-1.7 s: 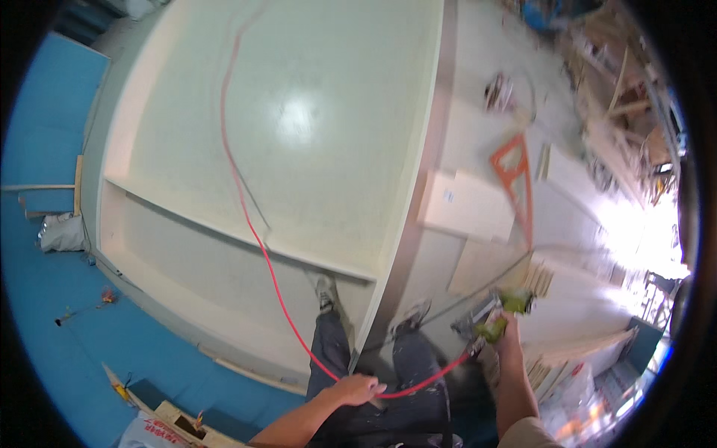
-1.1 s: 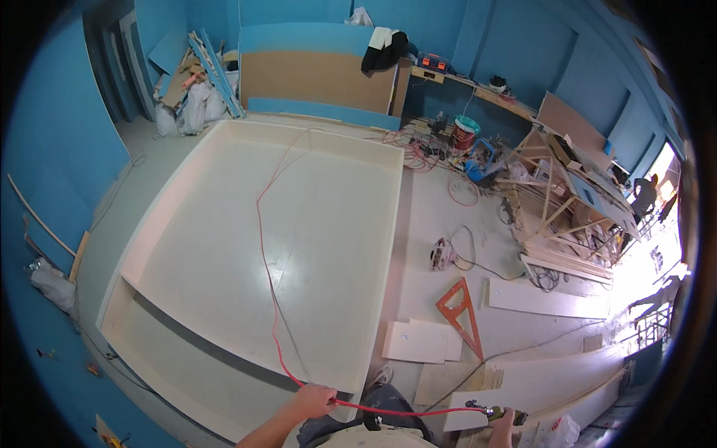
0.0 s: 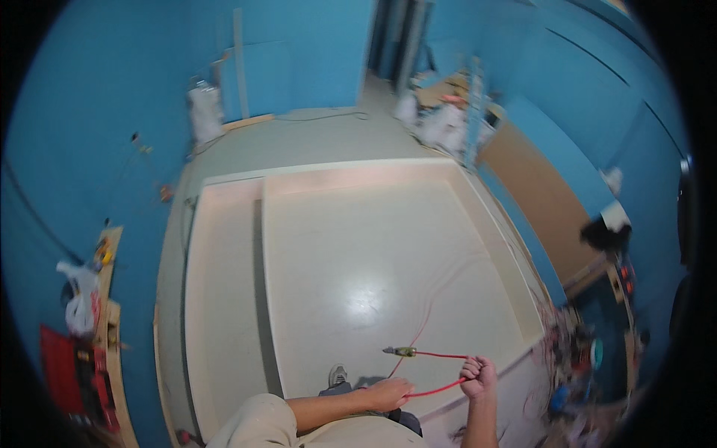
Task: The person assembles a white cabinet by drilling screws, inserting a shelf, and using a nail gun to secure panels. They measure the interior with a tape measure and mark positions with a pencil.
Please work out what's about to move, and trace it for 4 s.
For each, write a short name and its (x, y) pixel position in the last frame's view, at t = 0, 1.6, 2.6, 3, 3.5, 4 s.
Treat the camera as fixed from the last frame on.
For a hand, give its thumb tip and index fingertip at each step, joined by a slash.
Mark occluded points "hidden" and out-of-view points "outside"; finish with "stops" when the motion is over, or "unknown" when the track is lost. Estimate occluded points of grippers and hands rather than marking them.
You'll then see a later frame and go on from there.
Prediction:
green pneumatic nail gun: (400, 352) hidden hidden hidden hidden (368, 268)
red air hose: (431, 391) (301, 234) (238, 207) stops
left hand: (406, 399)/(408, 391) (324, 303)/(322, 307) (299, 366)/(301, 365) (302, 361)/(306, 360) (246, 344)/(251, 347) (274, 319)/(281, 321)
right hand: (478, 356)/(476, 359) (338, 191)/(338, 196) (237, 273)/(239, 273) (232, 256)/(235, 256) (119, 262)/(115, 253) (123, 311)/(121, 309)

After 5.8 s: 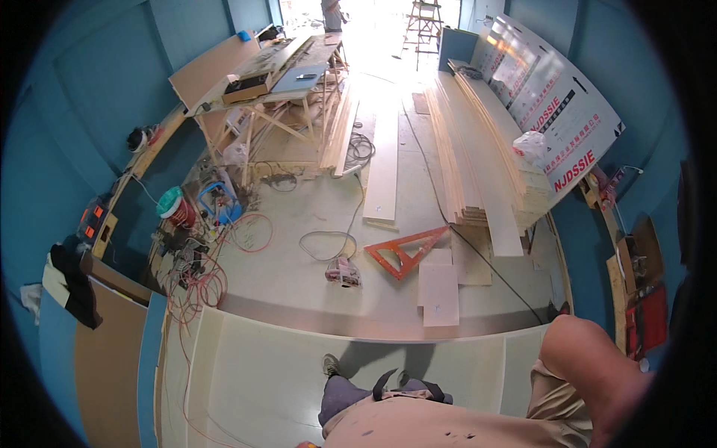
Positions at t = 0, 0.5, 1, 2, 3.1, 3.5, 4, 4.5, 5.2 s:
yellow tape measure: (307, 445) hidden hidden (483, 378) (535, 402) (549, 407) (537, 423) (551, 419) (570, 412)
left hand: (317, 439)/(312, 440) (325, 376)/(322, 378) (407, 348)/(403, 351) (465, 377)/(459, 374) (508, 398)/(502, 392) (533, 411)/(528, 406) (522, 427)/(516, 422) unknown

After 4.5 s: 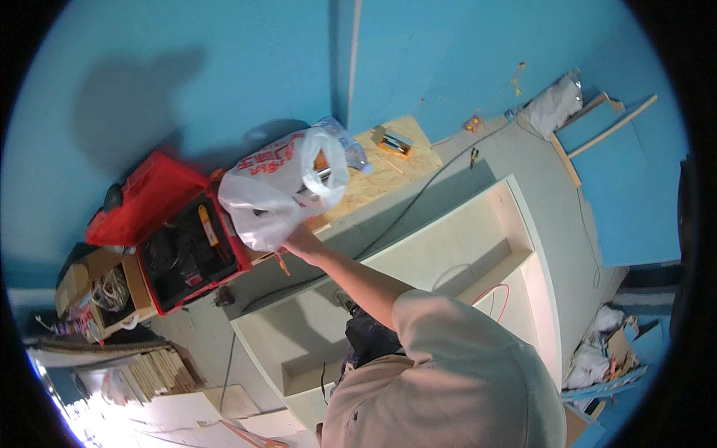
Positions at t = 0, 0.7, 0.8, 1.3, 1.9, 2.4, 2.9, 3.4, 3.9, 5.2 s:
yellow tape measure: (361, 427) (351, 431) (363, 431) (360, 402) outside outside outside outside hidden outside
right hand: (272, 234)/(270, 227) (389, 160)/(392, 153) (392, 158)/(395, 151) (340, 268)/(345, 265) outside outside outside outside outside outside

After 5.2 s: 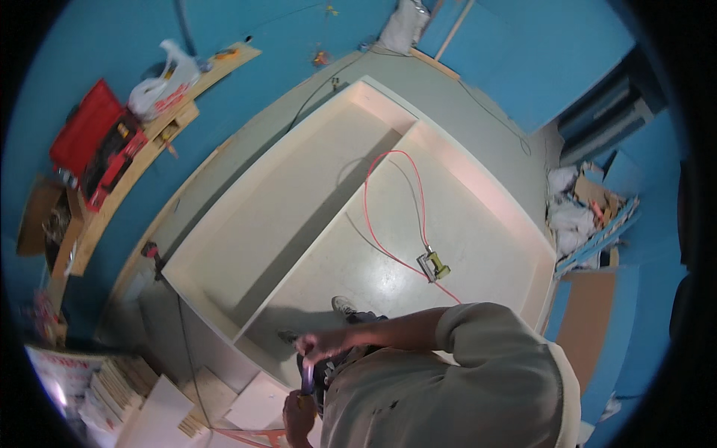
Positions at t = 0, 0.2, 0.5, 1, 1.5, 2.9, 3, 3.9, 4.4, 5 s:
yellow tape measure: (305, 398) (287, 397) (313, 393) (311, 408) (319, 320) (289, 285) (295, 289) (296, 282) (291, 291) (306, 279)
wooden pencil: (297, 340) (298, 286) (341, 319) (385, 347) (367, 250) (301, 274) (296, 275) hidden hidden (363, 183)
left hand: (311, 398)/(304, 392) (296, 395)/(296, 389) (317, 382)/(316, 383) (322, 398)/(324, 399) (320, 313)/(323, 312) (290, 282)/(289, 282) (296, 287)/(295, 288) (288, 292)/(286, 298) (289, 283)/(287, 287) (296, 274)/(294, 278)
right hand: (308, 364)/(313, 356) (297, 308)/(306, 301) (363, 282)/(365, 282) (392, 355)/(398, 351) (365, 248)/(371, 257) (290, 275)/(289, 278) (296, 278)/(296, 283) (372, 186)/(371, 191) (314, 235)/(316, 243) (358, 182)/(357, 187)

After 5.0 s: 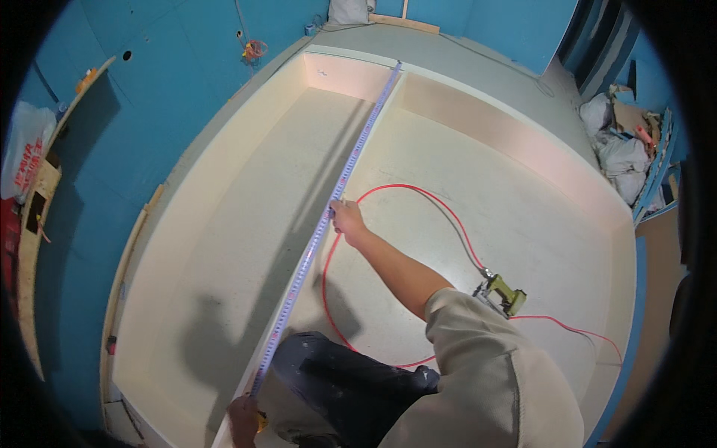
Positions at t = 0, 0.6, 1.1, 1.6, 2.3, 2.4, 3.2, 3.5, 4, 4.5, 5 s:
yellow tape measure: (257, 421) (283, 392) (287, 413) (307, 425) (316, 397) (316, 396) (325, 396) (322, 395) (338, 390) (324, 396) (335, 410)
wooden pencil: (341, 203) (299, 276) (278, 281) (261, 285) (249, 293) (251, 301) (273, 330) (275, 325) (284, 320) (276, 318) (269, 319)
left hand: (250, 401)/(252, 406) (266, 365)/(282, 371) (268, 397)/(276, 390) (295, 398)/(305, 403) (309, 391)/(319, 391) (310, 391)/(319, 391) (325, 390)/(325, 390) (319, 389)/(325, 388) (342, 389)/(347, 387) (325, 392)/(334, 391) (326, 390)/(335, 390)
right hand: (330, 203)/(330, 213) (284, 261)/(291, 268) (270, 303)/(273, 300) (259, 294)/(270, 293) (250, 305)/(245, 295) (252, 311)/(247, 302) (267, 337)/(270, 334) (268, 333)/(272, 330) (275, 323)/(281, 326) (269, 321)/(276, 326) (259, 320)/(269, 326)

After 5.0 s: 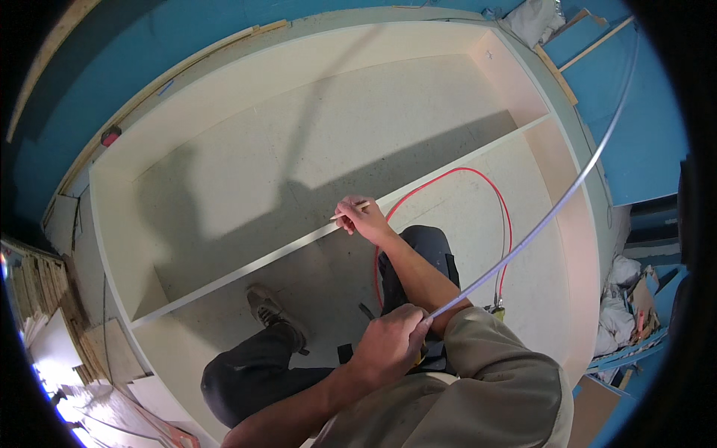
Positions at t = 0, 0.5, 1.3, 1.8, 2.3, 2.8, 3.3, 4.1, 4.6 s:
yellow tape measure: (416, 347) (417, 341) (420, 337) (420, 336) (421, 336) (424, 337) (408, 354) (356, 310) (237, 324)
wooden pencil: (350, 211) (347, 219) (353, 217) (359, 215) (358, 211) (358, 213) (351, 182) (333, 186) (329, 184)
left hand: (430, 320)/(422, 324) (427, 325)/(422, 328) (430, 324)/(423, 328) (431, 323)/(425, 326) (430, 324)/(425, 329) (436, 323)/(429, 328) (419, 331)/(416, 332) (362, 279)/(366, 283) (215, 285)/(233, 294)
right hand: (338, 205)/(342, 218) (333, 218)/(341, 222) (341, 215)/(349, 220) (346, 211)/(354, 217) (345, 205)/(352, 214) (345, 206)/(350, 215) (343, 185)/(347, 183) (337, 192)/(339, 192) (332, 185)/(333, 188)

